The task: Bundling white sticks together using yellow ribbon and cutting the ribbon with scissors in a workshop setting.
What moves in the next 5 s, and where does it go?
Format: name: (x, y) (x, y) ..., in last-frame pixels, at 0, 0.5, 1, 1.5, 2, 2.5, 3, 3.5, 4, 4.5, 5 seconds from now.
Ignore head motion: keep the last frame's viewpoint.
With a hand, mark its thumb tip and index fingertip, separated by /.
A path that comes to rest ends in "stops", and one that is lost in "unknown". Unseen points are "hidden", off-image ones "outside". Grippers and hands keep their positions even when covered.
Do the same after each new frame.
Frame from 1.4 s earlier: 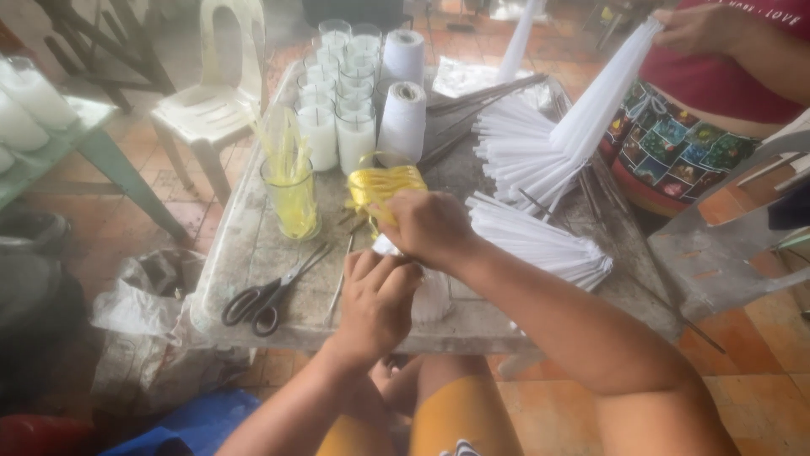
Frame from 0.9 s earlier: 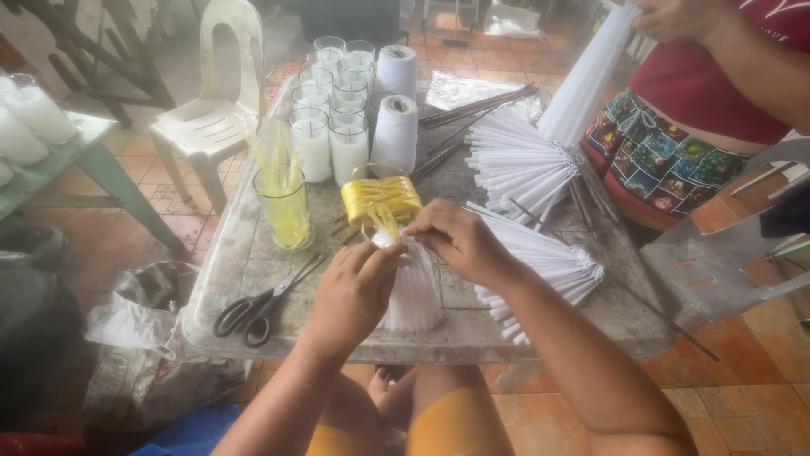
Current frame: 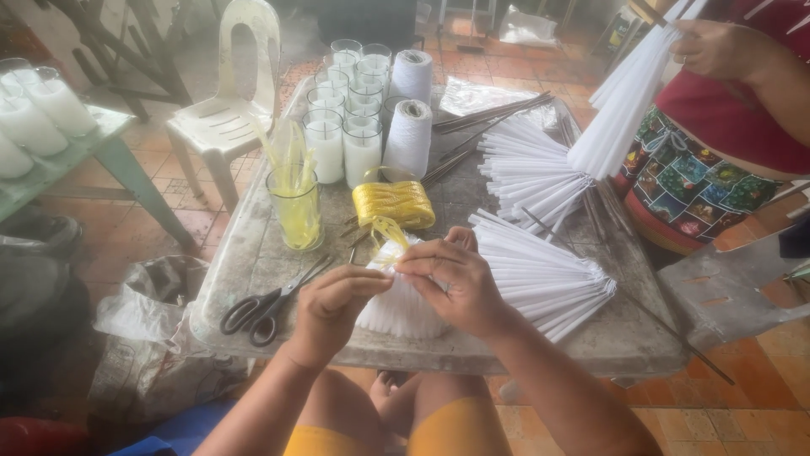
short yellow ribbon piece: (392, 237) (393, 241) (391, 241) (391, 242) (393, 241) (388, 244) (408, 245) (402, 241) (391, 236) stops
left hand: (383, 281)/(395, 282) (383, 272)/(388, 271) (378, 267)/(375, 266) (381, 282)/(382, 284) (393, 276)/(400, 279) (371, 251)/(373, 253) (411, 286)/(398, 291) (407, 272)/(412, 267) (373, 272)/(384, 260) (383, 279)/(398, 273) (387, 260)/(392, 259)
right hand: (407, 273)/(397, 272) (404, 270)/(405, 261) (402, 274)/(413, 275) (403, 276)/(411, 277) (401, 288)/(396, 280) (432, 266)/(427, 270) (439, 258)/(436, 257) (408, 283)/(419, 268) (399, 258)/(396, 256) (400, 262)/(397, 261) (396, 262)/(404, 261)

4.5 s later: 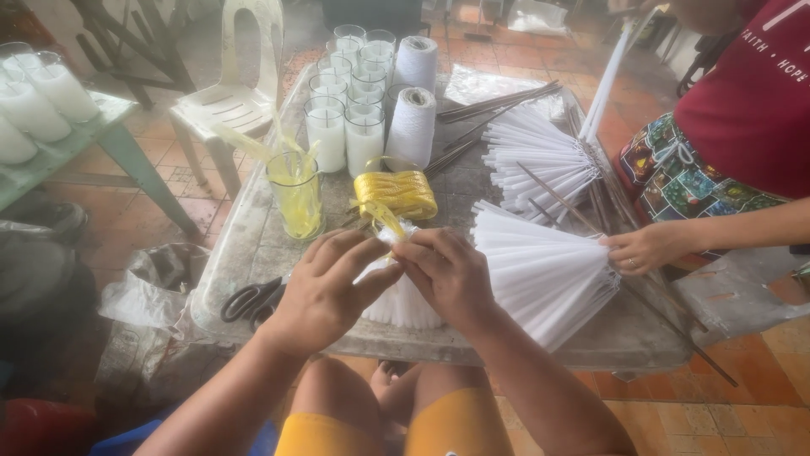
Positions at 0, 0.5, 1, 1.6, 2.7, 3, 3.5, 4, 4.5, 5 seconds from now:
bundle of white sticks: (399, 284) (396, 284) (395, 282) (395, 279) (375, 279) (381, 277) (382, 283) (389, 274) (396, 280) (403, 273)
black-handled scissors: (259, 299) (259, 299) (259, 299) (259, 299) (266, 286) (265, 294) (311, 382) (371, 309) (279, 284) (276, 290)
left hand: (382, 267)/(397, 261) (386, 248)/(391, 247) (389, 255)/(399, 257) (370, 235)/(372, 234) (253, 311)/(253, 306) (242, 327)/(240, 319) (330, 432)/(347, 413) (375, 342)/(384, 331) (281, 316)/(274, 285) (383, 320)/(373, 260)
right hand: (400, 250)/(396, 249) (396, 250)/(403, 249) (420, 254)/(413, 242) (434, 252)/(436, 254) (409, 252)/(402, 250) (413, 256)/(411, 249) (435, 259)/(429, 268) (433, 258)/(426, 266) (459, 272)/(447, 279) (465, 281)/(453, 287)

